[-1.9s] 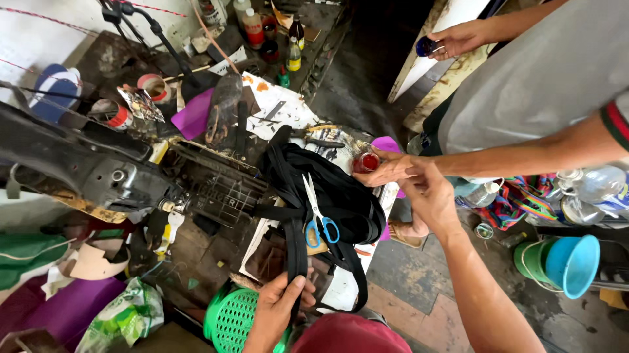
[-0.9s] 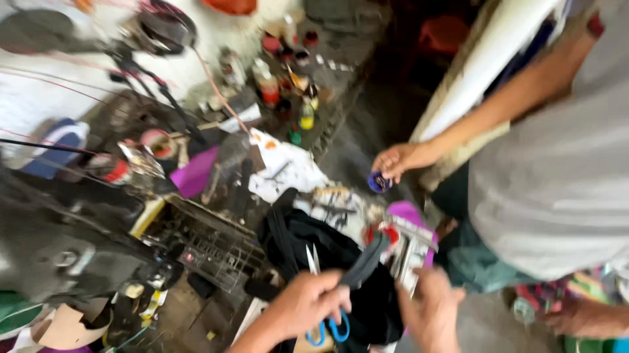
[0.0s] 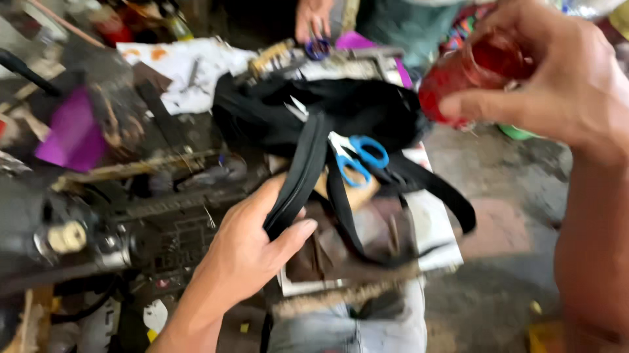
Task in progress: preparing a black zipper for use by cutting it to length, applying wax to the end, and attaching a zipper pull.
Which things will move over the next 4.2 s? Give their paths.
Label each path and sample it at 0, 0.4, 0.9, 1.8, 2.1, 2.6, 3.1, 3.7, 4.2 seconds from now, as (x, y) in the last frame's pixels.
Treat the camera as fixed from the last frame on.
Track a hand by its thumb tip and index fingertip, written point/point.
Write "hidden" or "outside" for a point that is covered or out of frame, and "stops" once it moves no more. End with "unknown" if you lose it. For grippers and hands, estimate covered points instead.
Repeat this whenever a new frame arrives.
short black zipper piece: (298, 181) (340, 200) (391, 221) (403, 246) (398, 284) (371, 264) (382, 275) (393, 293) (409, 304)
small red glass jar: (472, 76) (528, 250) (441, 232) (449, 237) stops
left hand: (306, 225)/(305, 182) (407, 291)/(420, 213) (393, 255)/(393, 208) (400, 270)/(434, 239) (416, 286)/(429, 286) (384, 261)/(401, 249) (397, 277)/(414, 263) (418, 290)/(436, 268) (438, 303)/(458, 269)
right hand: (445, 108)/(484, 45) (498, 273)/(521, 225) (418, 252)/(439, 203) (470, 201)/(478, 190) (457, 271)/(457, 256) (478, 244)/(447, 223) (530, 249)/(483, 228) (553, 290)/(542, 276) (492, 293)/(461, 275)

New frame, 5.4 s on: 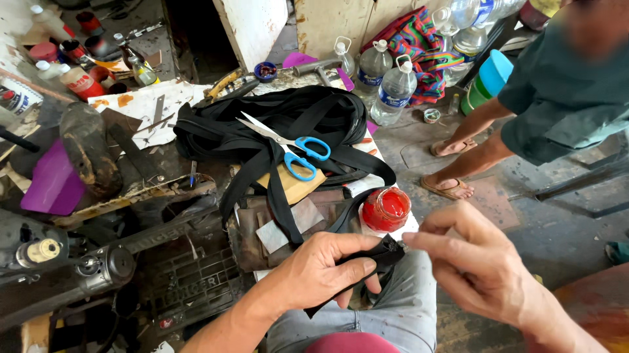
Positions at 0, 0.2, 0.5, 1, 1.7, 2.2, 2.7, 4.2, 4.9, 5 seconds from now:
short black zipper piece: (356, 272) (358, 272) (357, 271) (354, 263) (341, 256) (344, 260) (354, 261) (364, 267) (370, 271) (370, 273)
left hand: (371, 265)/(391, 243) (377, 265)/(398, 254) (377, 265)/(395, 250) (368, 254)/(388, 241) (352, 244)/(368, 238) (358, 247)/(375, 243) (371, 249)/(385, 247) (385, 259)/(401, 255) (387, 265)/(402, 260) (387, 266)/(403, 262)
right hand: (434, 250)/(406, 237) (423, 256)/(392, 243) (423, 252)/(393, 239) (437, 238)/(413, 229) (453, 207)/(410, 188) (428, 227)/(401, 202) (420, 247)/(393, 230) (435, 253)/(406, 243) (443, 261)/(416, 251) (449, 255)/(422, 250)

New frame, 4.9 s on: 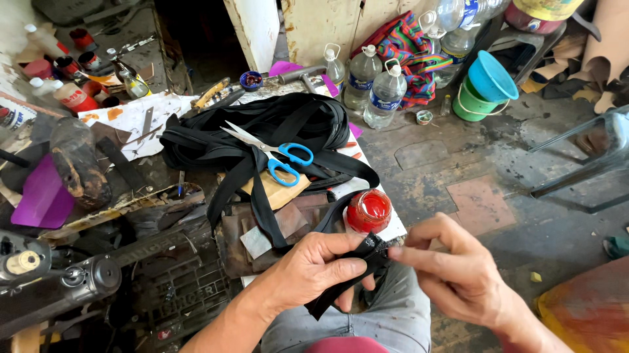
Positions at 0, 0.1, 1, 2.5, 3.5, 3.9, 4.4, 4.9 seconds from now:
short black zipper piece: (349, 273) (349, 275) (323, 267) (337, 266) (330, 281) (331, 279) (333, 285) (336, 279)
left hand: (365, 266)/(381, 261) (364, 267)/(382, 263) (340, 272)/(331, 272) (335, 295)/(329, 276) (344, 303)/(336, 293) (345, 314)/(335, 288) (346, 320)/(340, 290) (352, 311)/(338, 292)
right hand: (418, 260)/(391, 251) (424, 254)/(398, 250) (425, 228)/(392, 205) (391, 270)/(356, 257) (388, 279)/(363, 260) (395, 271)/(363, 260) (393, 277)/(361, 265) (401, 279)/(365, 274)

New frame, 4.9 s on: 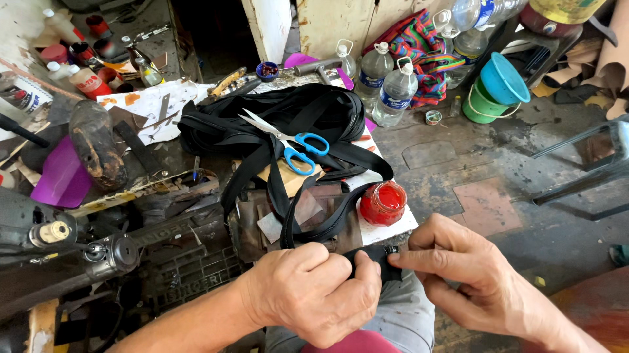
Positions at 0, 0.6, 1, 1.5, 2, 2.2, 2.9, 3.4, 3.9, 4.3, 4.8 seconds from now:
short black zipper piece: (364, 263) (376, 246) (378, 237) (377, 232) (377, 243) (379, 239) (378, 241) (351, 153) (349, 194) (401, 224) (444, 251)
left hand: (380, 293)/(364, 276) (372, 252)/(361, 252) (371, 239)/(360, 244) (375, 237)/(363, 248) (376, 255)/(368, 250) (374, 247)/(361, 251) (371, 245)/(360, 248) (362, 171)/(336, 165) (319, 155)/(306, 148) (392, 256)/(395, 247) (423, 279)/(423, 263)
right hand: (424, 267)/(389, 261) (414, 270)/(388, 251) (426, 257)/(403, 244) (409, 256)/(389, 244) (417, 253)/(391, 243) (420, 258)/(391, 252) (429, 263)/(402, 253) (419, 250)/(454, 174) (393, 244)/(432, 188) (414, 266)/(457, 215) (462, 258)/(481, 243)

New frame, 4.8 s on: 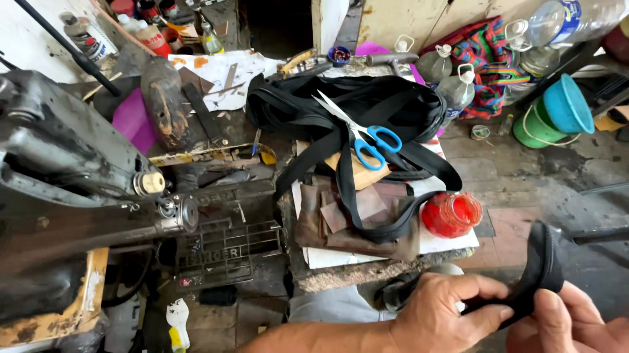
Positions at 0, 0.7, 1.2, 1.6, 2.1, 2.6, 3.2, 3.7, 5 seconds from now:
short black zipper piece: (529, 282) (533, 262) (521, 255) (538, 265) (529, 263) (534, 277) (513, 256) (490, 261) (496, 217)
thin dark strip: hidden hidden hidden (414, 169) (405, 87) (400, 76) (368, 176) (407, 197) (407, 197)
left hand: (508, 309)/(507, 291) (321, 232)/(321, 253) (397, 174)/(393, 181) (408, 162)/(410, 162) (392, 77)/(405, 68) (372, 76)/(366, 73) (377, 148)/(377, 146) outside (527, 226)/(536, 223)
right hand: (544, 293)/(567, 281) (543, 264)/(546, 255) (528, 259)/outside (545, 273)/outside (539, 269)/outside (543, 278)/outside (518, 265)/(619, 240) (501, 264)/(583, 210) (503, 226)/(485, 220)

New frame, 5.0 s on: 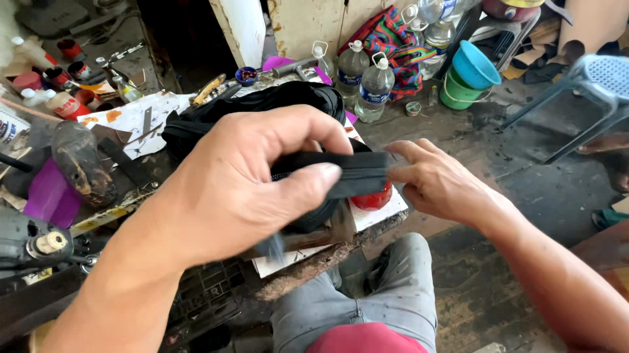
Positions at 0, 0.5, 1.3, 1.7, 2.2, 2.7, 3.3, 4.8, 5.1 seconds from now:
short black zipper piece: (314, 176) (315, 187) (338, 213) (350, 218) (357, 218) (359, 217) (362, 218) (230, 197) (179, 206)
left hand: (334, 176)/(348, 172) (333, 179)/(351, 176) (362, 201)/(386, 180) (369, 211)/(396, 193) (367, 216)/(397, 192) (369, 214)/(397, 192) (372, 215)/(396, 190) (227, 201)/(250, 195) (175, 210)/(194, 196)
right hand: (406, 185)/(391, 185) (423, 170)/(380, 155) (443, 177)/(424, 160) (431, 185)/(400, 178) (446, 191)/(416, 186) (446, 187)/(415, 183) (426, 210)/(402, 188) (375, 201)/(389, 193) (395, 157)/(411, 127)

